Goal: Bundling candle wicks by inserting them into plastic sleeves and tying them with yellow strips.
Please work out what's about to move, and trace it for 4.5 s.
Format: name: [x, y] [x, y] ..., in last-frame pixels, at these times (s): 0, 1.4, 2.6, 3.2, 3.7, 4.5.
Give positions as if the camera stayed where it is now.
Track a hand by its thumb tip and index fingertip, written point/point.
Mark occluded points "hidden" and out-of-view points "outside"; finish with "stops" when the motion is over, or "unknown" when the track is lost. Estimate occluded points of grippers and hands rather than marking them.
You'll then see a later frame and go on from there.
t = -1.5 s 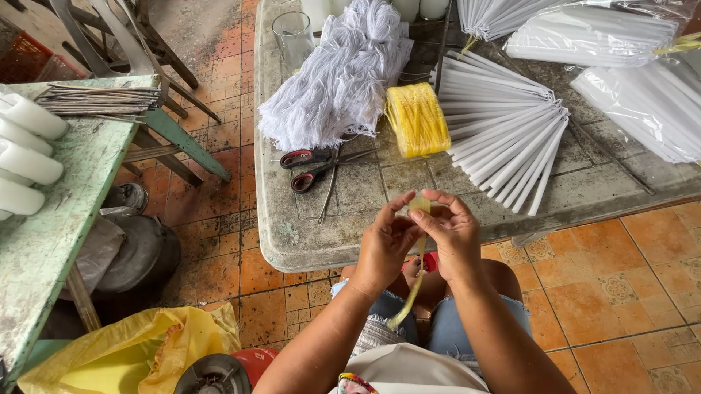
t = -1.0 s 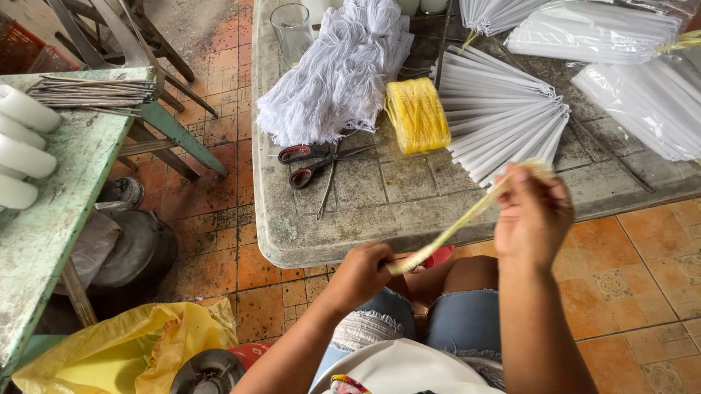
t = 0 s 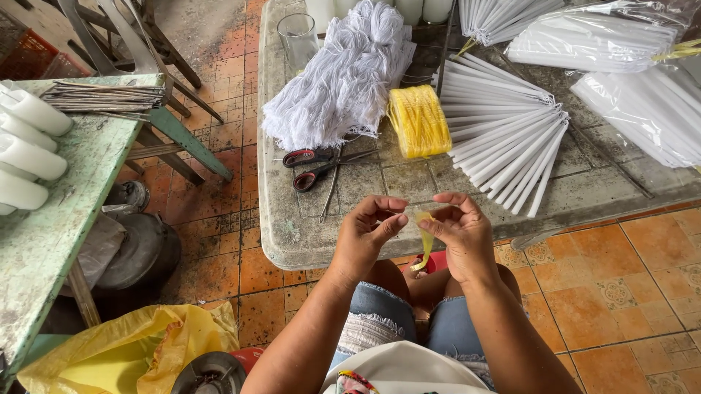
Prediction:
yellow plastic strip: [425, 239] [429, 252] [354, 145] hidden hidden hidden
black and red scissors: [321, 165] [321, 165] [320, 162] [343, 165] [358, 141] [356, 137]
left hand: [409, 216]/[402, 204] [414, 218]/[411, 212] [313, 182]/[309, 173] [346, 178]/[347, 159] [355, 161]/[357, 143] [357, 155]/[358, 145]
right hand: [419, 223]/[436, 199] [415, 208]/[422, 203] [377, 159]/[373, 156] [375, 157]/[374, 158] [371, 146]/[370, 145] [368, 147]/[366, 143]

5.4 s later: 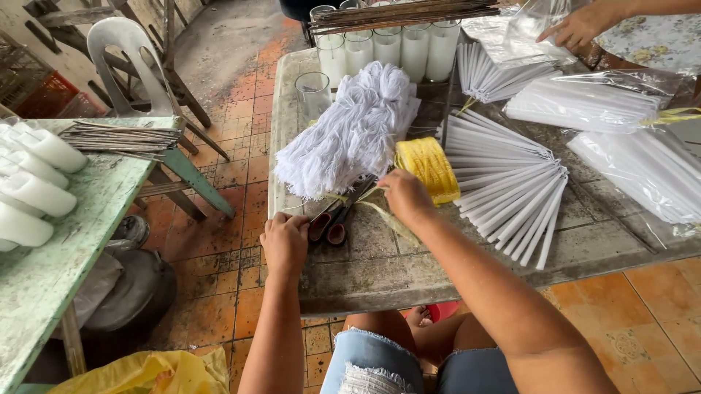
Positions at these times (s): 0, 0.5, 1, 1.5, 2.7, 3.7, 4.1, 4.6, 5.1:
yellow plastic strip: [337, 198] [377, 146] [421, 293] [424, 325] [362, 325] [250, 369] [292, 360] [349, 347] [449, 275]
long metal needle: [315, 237] [315, 237] [315, 237] [315, 237] [315, 237] [409, 286] [444, 304] [468, 293] [456, 287]
left hand: [307, 227]/[306, 222] [325, 210]/[320, 191] [413, 287]/[410, 278] [410, 310]/[403, 316] [382, 322]/[382, 324] [343, 284]/[342, 289] [417, 304]/[413, 300] [429, 297]/[427, 295] [429, 265]/[429, 255]
right hand: [387, 198]/[380, 191] [411, 140]/[402, 137] [428, 282]/[426, 282] [428, 307]/[425, 301] [388, 319]/[390, 325] [372, 301]/[361, 267] [419, 296]/[409, 289] [438, 292]/[435, 294] [455, 274]/[433, 256]

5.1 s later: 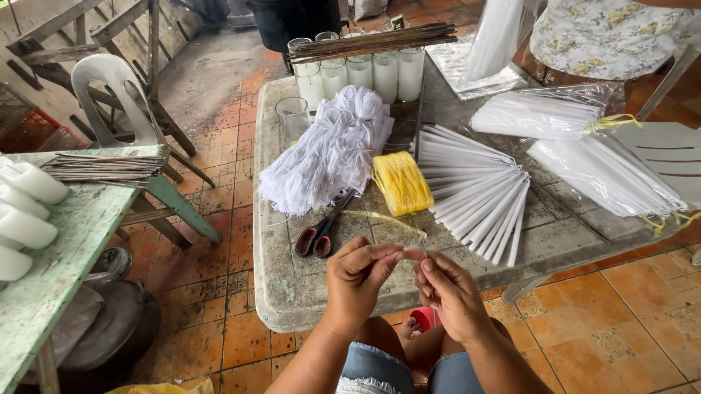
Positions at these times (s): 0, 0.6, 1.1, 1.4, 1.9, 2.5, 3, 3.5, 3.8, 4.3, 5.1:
bunch of thin white candles: [478, 188] [478, 188] [478, 188] [478, 188] [478, 188] [478, 188] [496, 187] [551, 206] [443, 246] [428, 246] [424, 240]
long dark stick: [537, 184] [537, 184] [537, 184] [537, 184] [537, 184] [537, 184] [537, 123] [569, 131] [499, 190] [466, 195] [477, 191]
yellow plastic strip: [407, 254] [393, 278] [385, 282] [364, 239] [340, 185] [353, 179] stops
long metal needle: [428, 279] [417, 272] [416, 272] [389, 236] [359, 195] [380, 208] stops
left hand: [399, 257]/[399, 248] [409, 249]/[409, 247] [403, 253]/[404, 243] [377, 238]/[372, 242] [346, 232]/[351, 221] [367, 264]/[368, 255] [366, 265]/[367, 257] [358, 193]/[333, 151] [354, 176]/[358, 153] [309, 201]/[309, 189] [329, 202]/[335, 193]
right hand: [427, 267]/[407, 253] [416, 268]/[405, 261] [405, 269]/[394, 251] [406, 271]/[396, 264] [367, 209]/[361, 195] [558, 207]/[555, 193] [593, 178]/[594, 170] [686, 180]/[689, 159] [582, 221]/[587, 202] [507, 211]/[495, 185] [461, 194]/[455, 192]

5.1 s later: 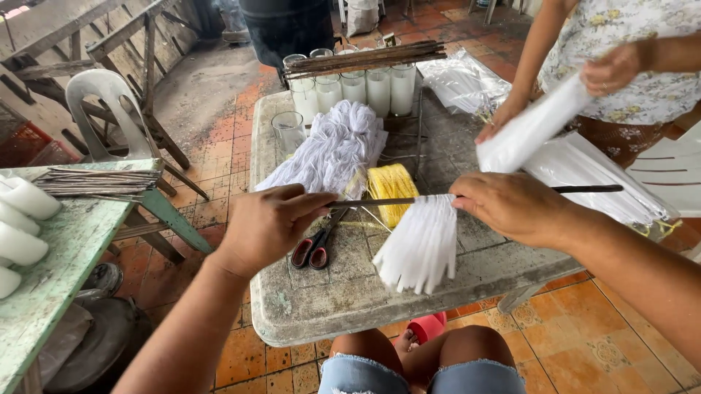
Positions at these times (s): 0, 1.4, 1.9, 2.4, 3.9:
bunch of thin white candles: [421, 245] [448, 246] [437, 242] [435, 247] [413, 245]
long dark stick: [471, 197] [536, 215] [534, 211] [532, 212] [517, 208]
yellow plastic strip: [355, 184] [286, 243] [332, 271] [335, 268] [403, 259]
long metal needle: [375, 218] [364, 193] [388, 194] [395, 195] [436, 190]
left hand: [327, 208]/[333, 200] [316, 192]/[322, 191] [341, 200]/[352, 193] [356, 198]/[366, 192] [387, 205]/[388, 199]
right hand: [456, 199]/[450, 198] [575, 231]/[577, 226] [564, 223]/[563, 217] [561, 223]/[559, 217] [511, 213]/[511, 204]

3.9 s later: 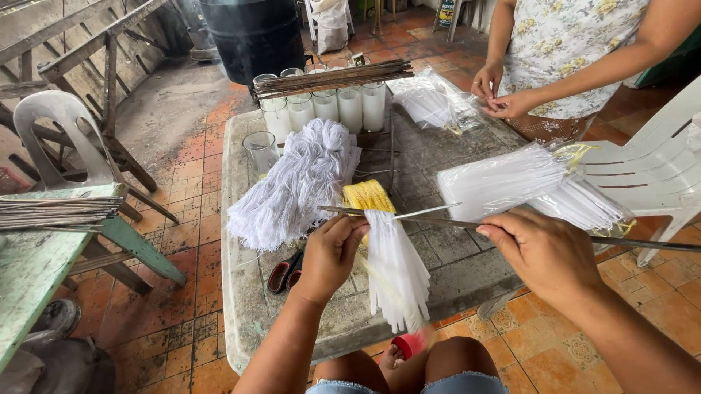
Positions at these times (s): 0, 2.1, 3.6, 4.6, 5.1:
bunch of thin white candles: [394, 268] [391, 248] [392, 258] [400, 266] [400, 269]
yellow plastic strip: [386, 287] [380, 277] [378, 260] [486, 235] [480, 235]
long metal needle: [414, 213] [410, 181] [486, 236] [343, 265] [343, 263]
left hand: [366, 229]/[367, 222] [352, 198]/[351, 203] [522, 252]/[521, 259] [347, 265]/[358, 266] [394, 180]/[403, 176]

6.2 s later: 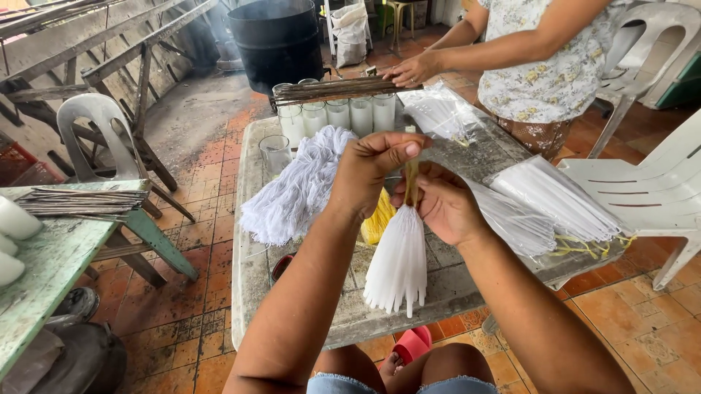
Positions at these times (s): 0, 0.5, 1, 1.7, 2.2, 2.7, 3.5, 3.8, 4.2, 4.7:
yellow plastic strip: [412, 175] [413, 174] [414, 183] [453, 156] [445, 163] [456, 196] [423, 178] [419, 181] [412, 177] [415, 177]
left hand: [429, 149]/[428, 138] [423, 152]/[419, 119] [428, 148]/[428, 128] [445, 167]/[446, 166] [452, 165]/[451, 161] [448, 193]/[455, 185] [423, 182]/[417, 182] [414, 184]/[412, 185] stops
right hand: [414, 178]/[401, 171] [414, 172]/[405, 168] [408, 153]/[410, 147] [447, 168]/[446, 145] [454, 162]/[454, 153] [443, 183]/[426, 183] [429, 180]/[427, 177] [429, 180]/[427, 180] [417, 179]/[418, 171] [424, 169]/[422, 173]

